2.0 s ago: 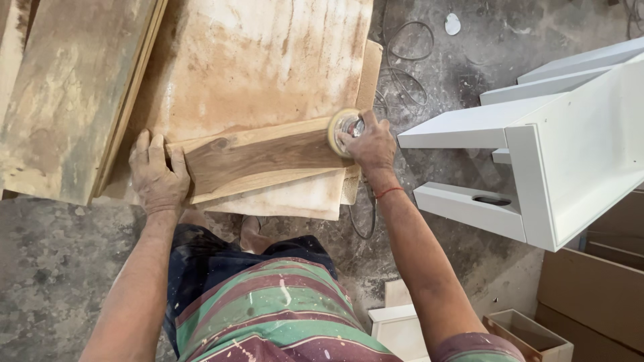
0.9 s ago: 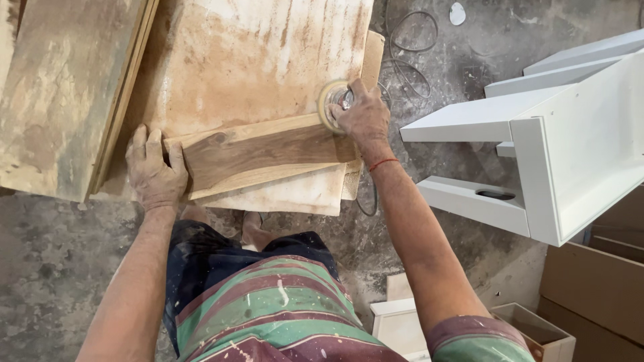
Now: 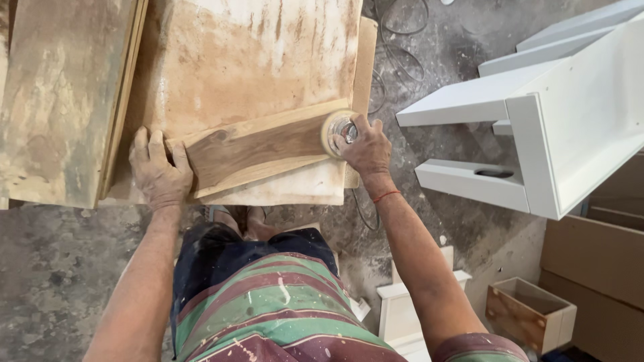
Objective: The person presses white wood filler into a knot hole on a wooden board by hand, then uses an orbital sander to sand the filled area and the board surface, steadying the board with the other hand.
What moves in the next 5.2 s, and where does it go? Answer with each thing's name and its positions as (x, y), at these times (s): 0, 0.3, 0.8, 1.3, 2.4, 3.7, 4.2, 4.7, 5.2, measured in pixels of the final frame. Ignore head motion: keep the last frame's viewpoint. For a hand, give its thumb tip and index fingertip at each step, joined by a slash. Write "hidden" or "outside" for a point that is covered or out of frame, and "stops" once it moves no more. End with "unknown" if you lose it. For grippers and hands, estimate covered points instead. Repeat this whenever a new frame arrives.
orbital sander with round yellow pad: (343, 133) (323, 139) (243, 135) (284, 125) (330, 144) (333, 135) (334, 140) (263, 163) (297, 154)
left hand: (178, 144)/(158, 131) (177, 144)/(160, 130) (166, 146)/(158, 129) (165, 147)/(159, 131) (171, 144)/(159, 130) (168, 142)/(159, 133) (171, 144)/(159, 131) (168, 141)/(160, 130) (163, 143)/(159, 131)
right hand: (335, 139)/(353, 120) (313, 146)/(330, 127) (228, 144)/(244, 124) (274, 132)/(291, 109) (320, 151)/(341, 130) (321, 141)/(341, 119) (320, 148)/(342, 128) (249, 180)/(260, 158) (286, 163)/(303, 146)

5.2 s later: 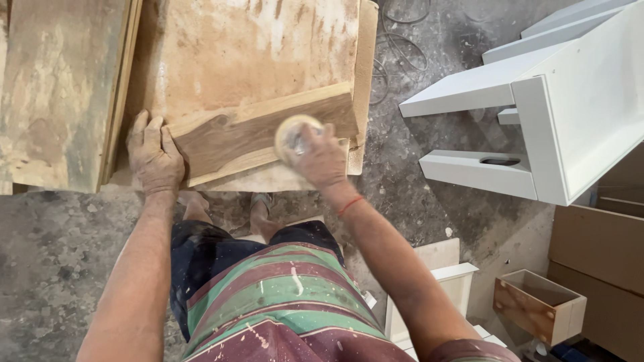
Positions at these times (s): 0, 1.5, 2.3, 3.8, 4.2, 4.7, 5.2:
orbital sander with round yellow pad: (299, 139) (306, 104) (320, 110) (343, 117) (339, 94) (352, 109) (353, 130)
right hand: (288, 148)/(305, 131) (297, 113)/(318, 90) (308, 120)/(329, 93) (332, 128)/(351, 103) (329, 102)/(350, 74) (342, 115)/(364, 89) (344, 140)/(366, 113)

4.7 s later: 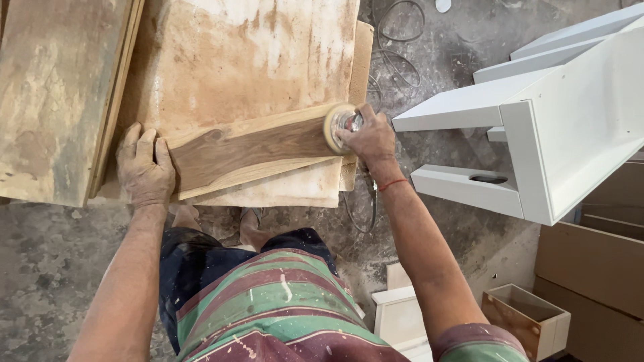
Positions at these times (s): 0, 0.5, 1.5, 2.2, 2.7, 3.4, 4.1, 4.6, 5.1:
orbital sander with round yellow pad: (346, 127) (347, 148) (270, 136) (333, 116) (275, 124) (234, 137) (301, 134) (224, 149) (291, 136)
right hand: (336, 133)/(358, 108) (338, 157)/(359, 132) (261, 146)/(275, 119) (323, 123)/(344, 94) (265, 136)/(280, 105) (228, 158)/(233, 121) (292, 144)/(308, 115) (218, 168)/(220, 132) (282, 145)/(295, 113)

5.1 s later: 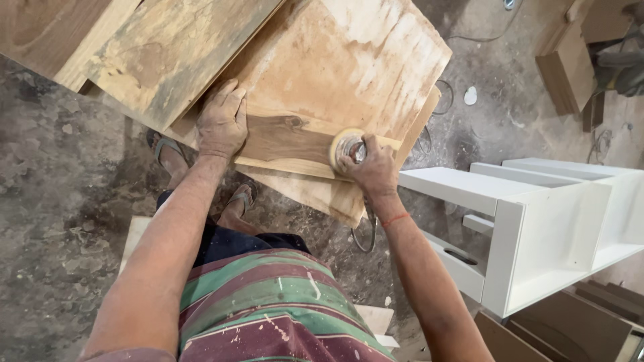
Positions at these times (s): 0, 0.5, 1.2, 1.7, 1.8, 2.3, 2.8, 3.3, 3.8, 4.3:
orbital sander with round yellow pad: (351, 151) (321, 136) (311, 131) (299, 126) (301, 126) (339, 135) (378, 155) (338, 146) (267, 122) (234, 141)
left hand: (244, 97)/(243, 87) (243, 99)/(242, 88) (243, 99)/(242, 88) (241, 98)/(241, 87) (241, 98)/(242, 87) (244, 99)/(240, 87) (304, 160)/(303, 126) (256, 128)/(246, 93) (194, 159)/(201, 151) (174, 167)/(204, 167)
right hand: (340, 155)/(363, 133) (307, 145)/(327, 121) (299, 143)/(319, 117) (288, 140)/(306, 111) (290, 139)/(307, 109) (327, 144)/(348, 120) (367, 158)/(395, 145) (327, 149)/(351, 133) (254, 132)/(272, 105) (221, 157)/(230, 129)

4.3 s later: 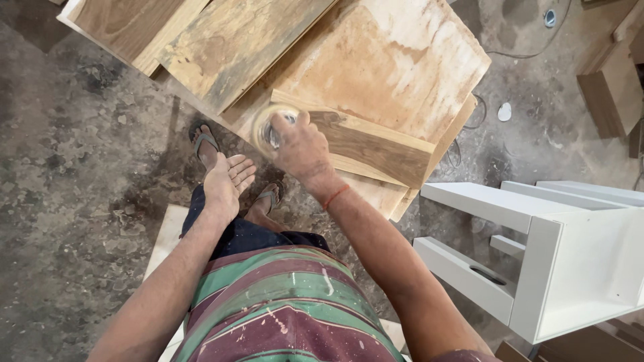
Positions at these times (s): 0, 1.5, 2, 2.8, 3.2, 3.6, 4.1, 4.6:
orbital sander with round yellow pad: (277, 131) (329, 151) (286, 136) (284, 103) (275, 104) (272, 133) (281, 112) (319, 112)
left hand: (218, 154)/(243, 158) (249, 136)/(253, 142) (214, 138)/(242, 145) (256, 158)/(261, 160) (244, 152)/(265, 156) (219, 162)/(245, 165) (246, 154)/(253, 152) (266, 142)/(256, 141)
right hand: (264, 145)/(274, 119) (317, 163)/(336, 141) (276, 152)/(289, 126) (273, 109)/(290, 82) (266, 111)/(280, 84) (263, 145)/(271, 122) (268, 122)/(284, 96) (308, 120)/(328, 97)

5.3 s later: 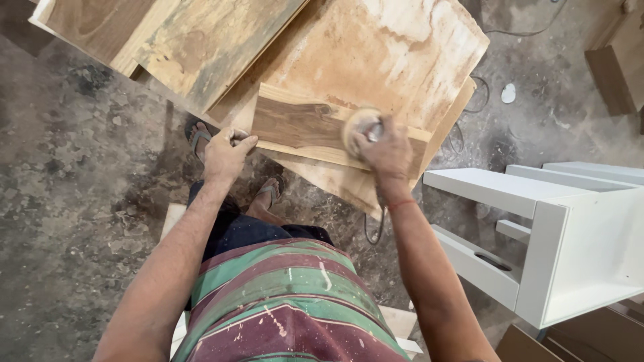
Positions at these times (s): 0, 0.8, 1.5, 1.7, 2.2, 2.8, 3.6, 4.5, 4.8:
orbital sander with round yellow pad: (366, 133) (299, 104) (287, 135) (328, 148) (413, 161) (327, 112) (359, 134) (320, 132) (359, 142)
left hand: (255, 139)/(246, 140) (242, 139)/(245, 138) (215, 131)/(225, 131) (266, 124)/(259, 105) (279, 105)/(262, 73) (263, 100)/(264, 76) (267, 96)/(264, 74) (267, 95)/(268, 73) (277, 104)/(267, 74)
right hand: (354, 134)/(381, 118) (287, 115)/(307, 88) (279, 152)/(285, 128) (315, 158)/(331, 139) (400, 160)/(431, 152) (316, 117)/(330, 94) (347, 145)/(367, 124) (306, 148)/(326, 120) (345, 146)/(371, 132)

